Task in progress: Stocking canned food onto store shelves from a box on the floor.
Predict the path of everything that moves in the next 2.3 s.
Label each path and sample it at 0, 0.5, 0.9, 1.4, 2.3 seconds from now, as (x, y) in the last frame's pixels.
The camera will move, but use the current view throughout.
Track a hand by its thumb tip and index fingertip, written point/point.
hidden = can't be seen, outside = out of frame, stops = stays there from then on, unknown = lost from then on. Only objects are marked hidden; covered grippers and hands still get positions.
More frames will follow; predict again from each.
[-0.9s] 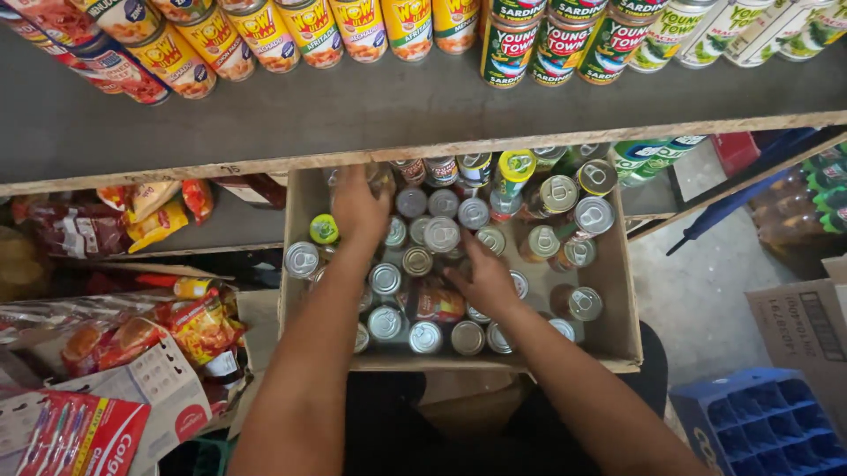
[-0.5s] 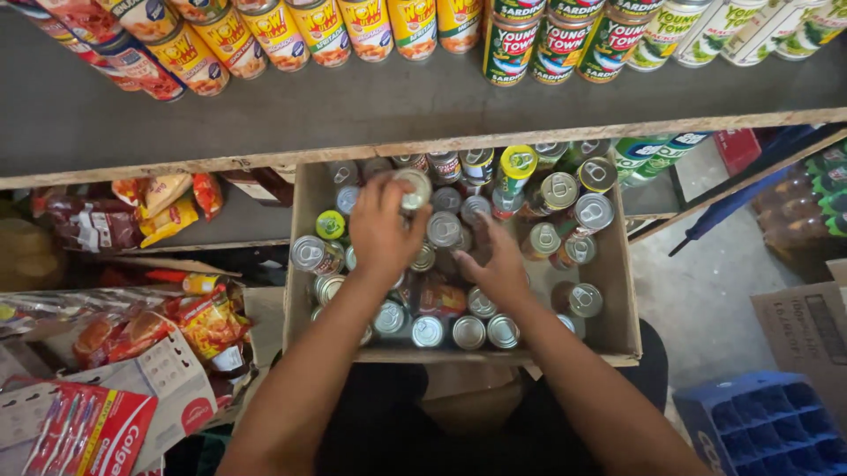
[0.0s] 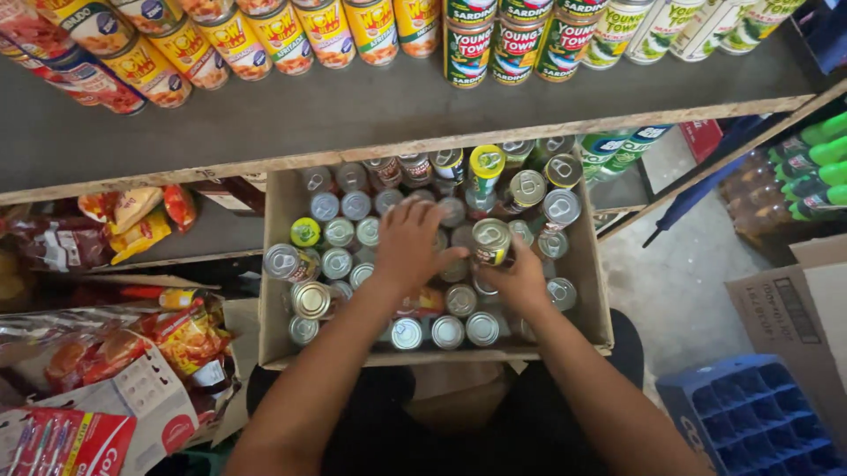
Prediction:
dark-labelled can with gold pull-tab lid: (491, 245) (495, 241) (498, 243) (453, 257) (450, 249)
can with silver pull-tab lid: (385, 207) (352, 180) (320, 183) (322, 201) (322, 201)
left hand: (462, 253)/(444, 204) (381, 221)/(377, 182) (343, 207)/(339, 170) (353, 303)/(340, 276) (376, 215)/(381, 189)
right hand: (474, 270)/(487, 235) (481, 260)/(492, 234) (483, 262)/(497, 234) (448, 283)/(455, 238) (436, 271)/(447, 236)

